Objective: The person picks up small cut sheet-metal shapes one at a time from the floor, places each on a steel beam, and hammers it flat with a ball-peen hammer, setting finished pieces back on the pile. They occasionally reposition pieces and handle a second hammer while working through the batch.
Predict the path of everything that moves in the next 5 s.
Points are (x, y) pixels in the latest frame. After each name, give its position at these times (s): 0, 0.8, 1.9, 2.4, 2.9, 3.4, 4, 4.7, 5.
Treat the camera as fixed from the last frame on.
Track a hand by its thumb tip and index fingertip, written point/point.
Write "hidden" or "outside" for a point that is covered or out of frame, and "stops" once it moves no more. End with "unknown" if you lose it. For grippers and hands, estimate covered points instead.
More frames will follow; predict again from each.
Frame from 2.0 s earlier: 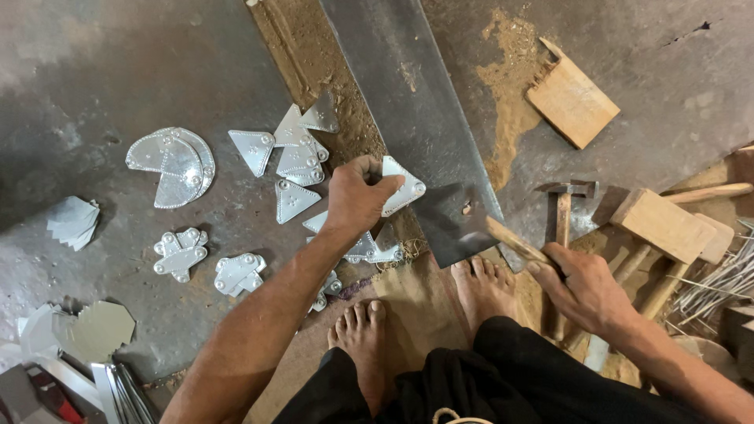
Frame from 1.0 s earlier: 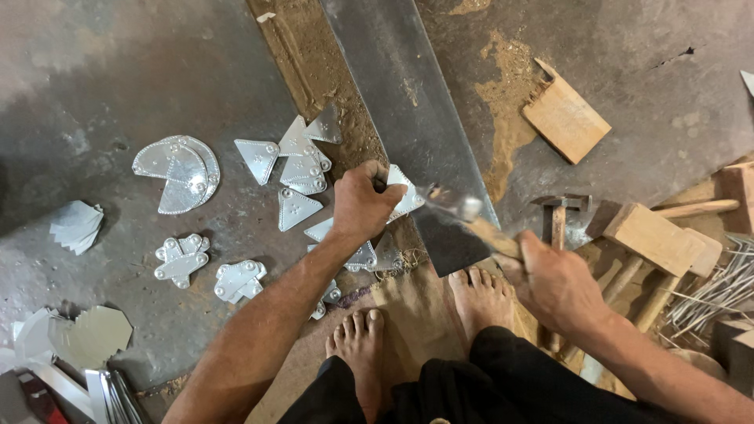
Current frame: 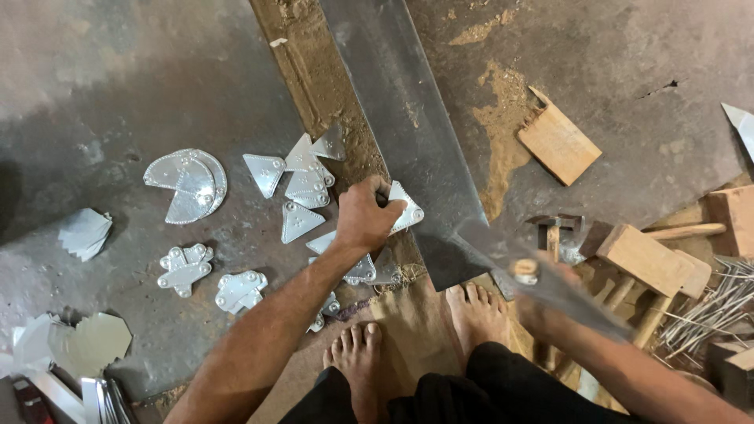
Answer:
wooden-handled steel hammer: (544, 286) (505, 284) (505, 284) (505, 284) (505, 284) (505, 284) (505, 284) (505, 284) (499, 273)
triangular sheet-metal piece: (404, 208) (338, 244) (338, 244) (338, 244) (338, 244) (338, 244) (338, 244) hidden hidden
triangular sheet-metal piece: hidden hidden hidden hidden hidden hidden (211, 173) (369, 205) (392, 210)
triangular sheet-metal piece: (298, 220) (283, 214) (270, 215) (272, 225) stops
left hand: (403, 199)/(392, 196) (293, 231)/(272, 197) (278, 234)/(251, 214) (269, 229)/(247, 204) (278, 242)/(246, 222) (201, 206)/(180, 177) (239, 202)/(231, 162) (376, 214)/(361, 212) (393, 202)/(389, 200)
right hand: (503, 271)/(509, 258) (536, 269)/(524, 261) (507, 232)/(501, 229) (419, 207)/(423, 201) (418, 207)/(427, 201) (417, 207)/(426, 200) (417, 207)/(425, 201) (486, 225)/(493, 225) (505, 297)/(530, 300)

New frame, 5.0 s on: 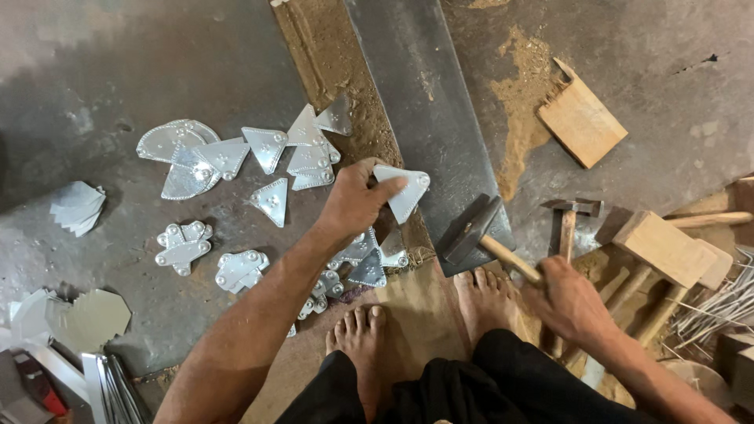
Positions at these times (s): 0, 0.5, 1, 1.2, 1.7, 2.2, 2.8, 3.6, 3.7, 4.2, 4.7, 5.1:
wooden-handled steel hammer: (514, 260) (522, 246) (491, 225) (503, 227) (513, 218) (509, 248) (513, 284) (513, 284) (513, 284) (504, 271) (512, 237) (510, 236)
triangular sheet-metal piece: (403, 191) (409, 191) (410, 191) (410, 191) (411, 193) (384, 224) (343, 234) (343, 234) hidden hidden hidden hidden
triangular sheet-metal piece: (272, 200) (272, 200) (272, 200) (272, 200) (272, 200) (272, 200) (272, 206) (373, 185) (389, 183) (412, 185) stops
left hand: (403, 182)/(399, 179) (407, 182)/(398, 181) (410, 181)/(398, 183) (409, 180)/(400, 179) (409, 179)/(401, 175) (390, 218)/(381, 201) (272, 212)/(258, 202) (370, 183)/(370, 184) (388, 178)/(385, 178) (415, 181)/(403, 180) stops
right hand: (516, 284)/(541, 287) (531, 266)/(549, 273) (511, 251)/(530, 256) (513, 248)/(530, 259) (530, 240)/(532, 263) (520, 274)/(531, 285) (545, 238)/(534, 231) (422, 194)/(434, 188) (443, 179)/(446, 180) (508, 293)/(529, 292) (523, 261)/(540, 264) (519, 258)/(528, 262)

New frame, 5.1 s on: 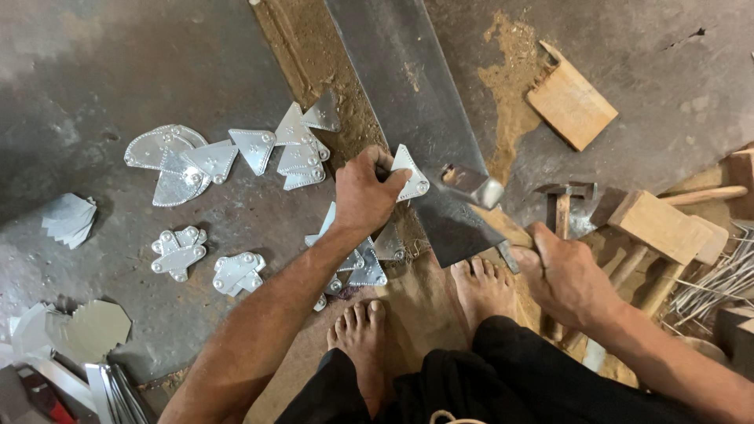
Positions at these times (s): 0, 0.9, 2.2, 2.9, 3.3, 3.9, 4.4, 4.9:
wooden-handled steel hammer: (502, 224) (498, 244) (510, 278) stops
triangular sheet-metal piece: (408, 175) (381, 223) (341, 243) (341, 243) (341, 243) (341, 243) hidden hidden
triangular sheet-metal piece: hidden hidden (224, 203) (208, 188) (243, 200) (275, 211) (401, 215) (437, 229)
left hand: (405, 172)/(391, 176) (382, 214)/(371, 202) (221, 212)/(194, 178) (184, 208)/(178, 197) (226, 201)/(203, 185) (253, 210)/(259, 206) (391, 215)/(390, 202) (418, 232)/(422, 226)
right hand: (513, 245)/(523, 249) (507, 268)/(513, 275) (533, 225)/(527, 228) (503, 191)/(495, 188) (501, 198)/(496, 195) (406, 179)/(415, 172) (444, 233)/(455, 233) (449, 238)/(466, 226)

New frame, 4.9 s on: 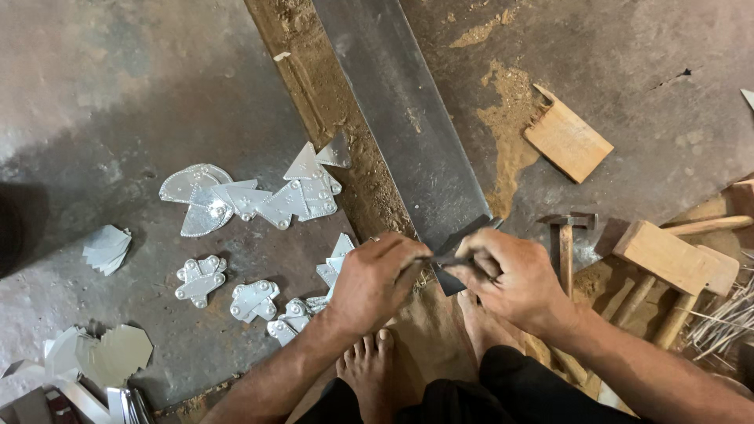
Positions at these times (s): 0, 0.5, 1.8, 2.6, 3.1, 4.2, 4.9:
wooden-handled steel hammer: (536, 330) (509, 279) (480, 243) (465, 237) (468, 237) (485, 297) (485, 297)
triangular sheet-metal piece: (438, 258) (398, 197) (403, 194) (404, 193) (403, 192) (351, 269) (351, 269)
triangular sheet-metal piece: (280, 206) (280, 206) (280, 206) (280, 206) (280, 206) (279, 198) (332, 218)
left hand: (422, 260)/(424, 255) (395, 200)/(396, 202) (403, 196)/(396, 204) (403, 198)/(395, 203) (402, 199)/(393, 206) (300, 212)/(273, 188) (340, 217)/(345, 217)
right hand: (450, 266)/(465, 254) (520, 308)/(538, 310) (499, 267)/(521, 266) (494, 266)/(512, 260) (505, 265)/(516, 253) (517, 296)/(508, 301) (440, 223)/(437, 222)

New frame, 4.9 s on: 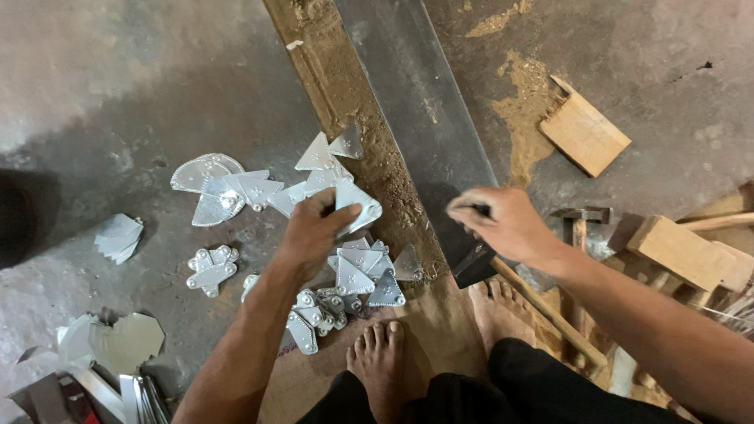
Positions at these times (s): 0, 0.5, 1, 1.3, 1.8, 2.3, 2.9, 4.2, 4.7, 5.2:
wooden-handled steel hammer: (533, 298) (533, 298) (538, 272) (524, 246) (503, 243) (506, 246) (514, 246) (532, 287) (532, 287) (528, 255)
triangular sheet-metal piece: (356, 207) (414, 201) (423, 205) (424, 205) (424, 204) (425, 202) (416, 220) (358, 270) hidden hidden
triangular sheet-metal piece: (286, 200) (286, 200) (286, 200) (286, 200) (286, 200) (286, 200) (286, 200) (393, 193) (420, 202) (424, 201)
left hand: (354, 208)/(358, 208) (416, 198)/(410, 198) (423, 207)/(414, 206) (424, 203)/(413, 204) (424, 205)/(412, 205) (422, 203)/(411, 201) (416, 222)/(406, 211) (386, 194)/(386, 198) (417, 206)/(413, 202) (418, 208)/(411, 206)
right hand: (454, 215)/(450, 214) (496, 194)/(488, 198) (544, 292)/(567, 294) (533, 268)/(553, 278) (522, 271)/(541, 278) (518, 269)/(526, 252) (531, 272)/(549, 272) (435, 214)/(435, 204) (521, 271)/(537, 268) (542, 274)/(556, 282)

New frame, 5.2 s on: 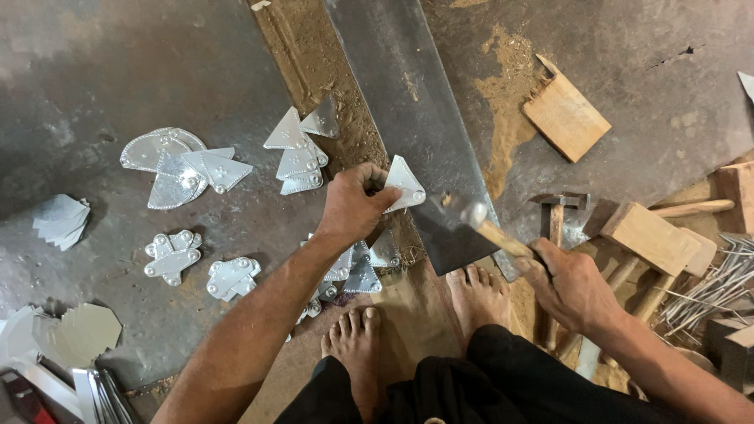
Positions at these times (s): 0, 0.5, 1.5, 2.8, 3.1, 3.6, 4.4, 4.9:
wooden-handled steel hammer: (507, 241) (508, 238) (491, 255) (499, 280) (499, 280) (499, 280) (503, 248) (472, 218)
triangular sheet-metal piece: (403, 185) (403, 185) (330, 219) (308, 250) (308, 250) (308, 250) hidden hidden
triangular sheet-metal piece: (229, 173) (229, 173) (229, 173) (229, 173) (212, 221) (305, 173) (396, 175) (397, 173)
left hand: (396, 192)/(389, 189) (396, 191)/(391, 187) (334, 223)/(329, 209) (204, 202)/(189, 176) (218, 237)/(203, 199) (288, 164)/(282, 162) (388, 175)/(382, 172) (387, 176)/(381, 177)
right hand: (520, 261)/(533, 268) (512, 251)/(525, 259) (515, 284)/(509, 267) (474, 198)/(464, 197) (434, 190)/(434, 182) (437, 181)/(438, 180) (519, 267)/(526, 267) (494, 251)/(510, 255)

